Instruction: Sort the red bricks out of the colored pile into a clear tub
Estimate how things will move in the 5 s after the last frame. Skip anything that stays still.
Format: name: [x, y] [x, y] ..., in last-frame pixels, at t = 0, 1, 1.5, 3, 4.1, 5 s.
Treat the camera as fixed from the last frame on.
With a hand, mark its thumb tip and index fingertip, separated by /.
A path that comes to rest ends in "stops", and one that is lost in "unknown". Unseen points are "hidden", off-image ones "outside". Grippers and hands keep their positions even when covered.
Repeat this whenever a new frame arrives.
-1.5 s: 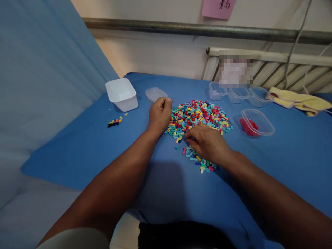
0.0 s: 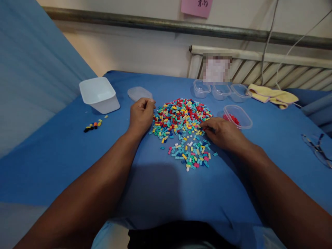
right hand: [207, 130]/[199, 129] [234, 110]/[230, 106] [211, 126]/[198, 119] [203, 136]/[188, 131] [203, 128]/[197, 128] [193, 124]/[191, 125]

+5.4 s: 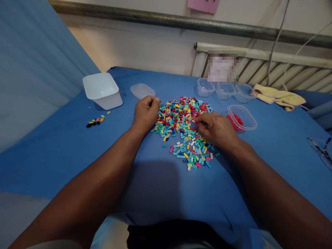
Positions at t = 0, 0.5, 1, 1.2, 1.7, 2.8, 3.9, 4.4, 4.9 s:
small red brick: hidden [188, 127] [237, 106] hidden hidden hidden hidden hidden hidden
right hand: [200, 124]/[195, 122] [192, 128]/[189, 130] [239, 108]/[236, 105] [244, 113]/[243, 110] [198, 128]/[194, 128] [239, 110]/[239, 108] [207, 123]/[206, 127] [207, 128]/[202, 123] [208, 127]/[203, 128]

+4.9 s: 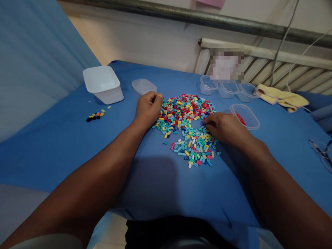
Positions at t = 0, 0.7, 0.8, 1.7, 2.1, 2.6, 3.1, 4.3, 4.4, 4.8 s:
small red brick: hidden [238, 106] [247, 106] hidden hidden hidden hidden hidden hidden hidden
left hand: [161, 96]/[163, 102] [161, 96]/[162, 102] [161, 96]/[162, 102] [161, 96]/[162, 102] [162, 96]/[163, 102] [162, 96]/[163, 102] [162, 96]/[163, 101] [181, 121]/[181, 123] [176, 120]/[179, 120] [176, 126]/[177, 126]
right hand: [209, 125]/[204, 127] [237, 109]/[237, 107] [248, 109]/[245, 107] [218, 118]/[211, 114] [216, 119]/[209, 116] [205, 119]/[201, 119] [207, 120]/[203, 117] [248, 108]/[245, 104] [229, 114]/[225, 108] [186, 140]/[178, 131]

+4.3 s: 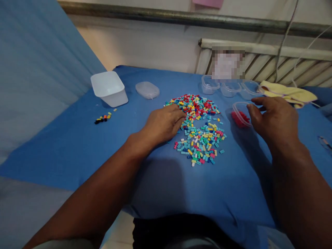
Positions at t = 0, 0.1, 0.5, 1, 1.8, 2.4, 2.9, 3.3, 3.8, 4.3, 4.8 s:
small red brick: hidden hidden hidden hidden hidden [182, 120] [196, 119] [198, 119] [198, 118] [258, 100] hidden
left hand: [183, 120]/[183, 122] [178, 120]/[181, 120] [179, 126]/[180, 126] [174, 128]/[178, 125] [177, 118]/[180, 116] [183, 121]/[183, 120] [196, 119]/[195, 119] [199, 120]/[194, 119] [199, 122]/[198, 117] [170, 115]/[171, 115] [168, 122]/[171, 123]
right hand: [250, 105]/[248, 102] [231, 111]/[227, 106] [188, 139]/[180, 130] [198, 135]/[196, 134] [196, 134]/[193, 136] [196, 134]/[190, 134] [201, 122]/[199, 119] [197, 124]/[197, 119] [201, 123]/[195, 123] [258, 101]/[255, 97] [242, 108]/[240, 108]

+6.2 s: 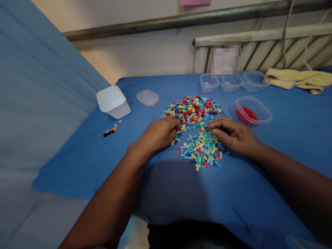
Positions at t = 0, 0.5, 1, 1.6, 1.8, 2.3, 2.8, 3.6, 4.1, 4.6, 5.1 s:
small red brick: hidden hidden hidden hidden hidden [188, 122] [255, 98] hidden hidden hidden hidden
left hand: [174, 130]/[179, 130] [177, 132]/[181, 132] [176, 133]/[180, 133] [180, 128]/[184, 128] [180, 131]/[183, 129] [188, 127]/[188, 123] [249, 100]/[259, 97] [186, 122]/[169, 110] [202, 116]/[188, 103] [216, 113]/[206, 99] [231, 134]/[235, 114]
right hand: [213, 131]/[208, 130] [214, 133]/[210, 136] [216, 135]/[212, 136] [215, 136]/[211, 137] [215, 136]/[211, 138] [210, 152]/[204, 152] [213, 149]/[210, 150] [204, 148]/[204, 125] [212, 137]/[207, 120] [220, 127]/[216, 112] [226, 124]/[222, 107]

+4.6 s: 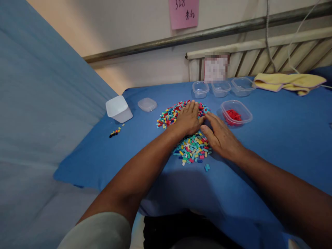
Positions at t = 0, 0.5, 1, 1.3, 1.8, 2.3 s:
clear tub of red bricks: [236, 113] [236, 113] [236, 112] [245, 111] [250, 113] [250, 113]
left hand: [204, 117]/[196, 104] [218, 135]/[222, 117] [195, 150]/[198, 134] [192, 155]/[194, 137] [196, 140]/[194, 124] [184, 163]/[185, 142]
right hand: [202, 128]/[203, 115] [207, 125]/[207, 111] [223, 116]/[232, 100] [234, 115]/[241, 101] [199, 146]/[192, 131] [195, 180]/[184, 146]

